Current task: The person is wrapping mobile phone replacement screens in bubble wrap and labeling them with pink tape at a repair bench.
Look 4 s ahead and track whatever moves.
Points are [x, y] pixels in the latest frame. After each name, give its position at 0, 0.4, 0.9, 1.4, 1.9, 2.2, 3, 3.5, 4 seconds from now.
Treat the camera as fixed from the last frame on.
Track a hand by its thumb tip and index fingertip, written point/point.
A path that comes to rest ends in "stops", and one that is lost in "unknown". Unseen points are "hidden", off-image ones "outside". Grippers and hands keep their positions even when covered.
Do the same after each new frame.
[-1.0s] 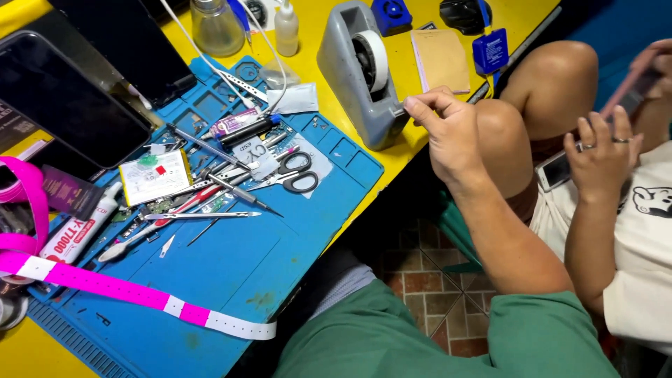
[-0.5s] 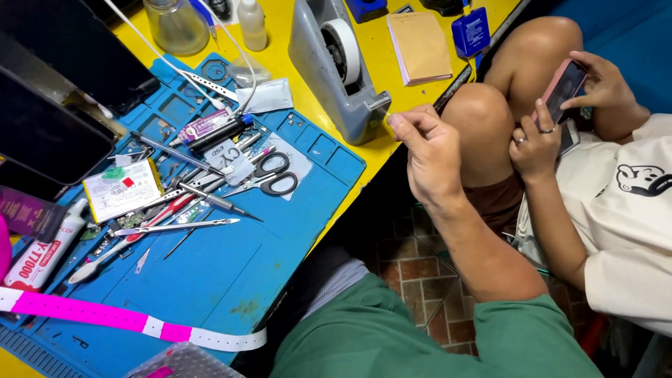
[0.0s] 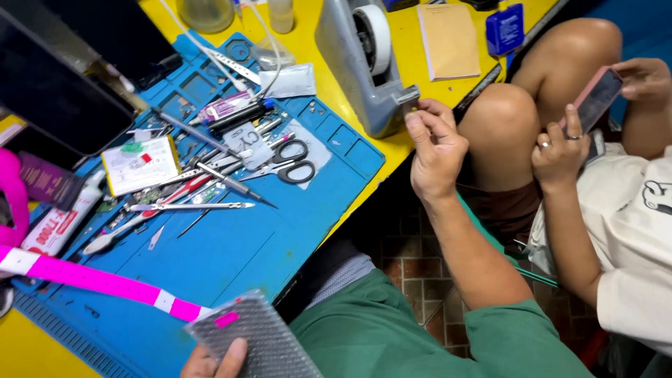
bubble-wrapped phone screen with pink label: [257, 347] [276, 343] [266, 362] [262, 363] [261, 363] [263, 361] [241, 339] [246, 352] [239, 358]
left hand: [242, 343]/[242, 316] [263, 322]/[275, 300] [262, 341]/[270, 308] [260, 344]/[269, 313] [249, 346]/[271, 318] [256, 342]/[271, 319] [241, 351]/[243, 326] [221, 352]/[243, 321] [180, 364]/[208, 334]
right hand: [411, 118]/[409, 115] [383, 184]/[388, 193] [281, 329]/[290, 332] [274, 331]/[288, 334] [275, 335]/[289, 335] [278, 334]/[290, 335] [253, 341]/[258, 330] [263, 316]/[269, 283] [266, 350]/[269, 330]

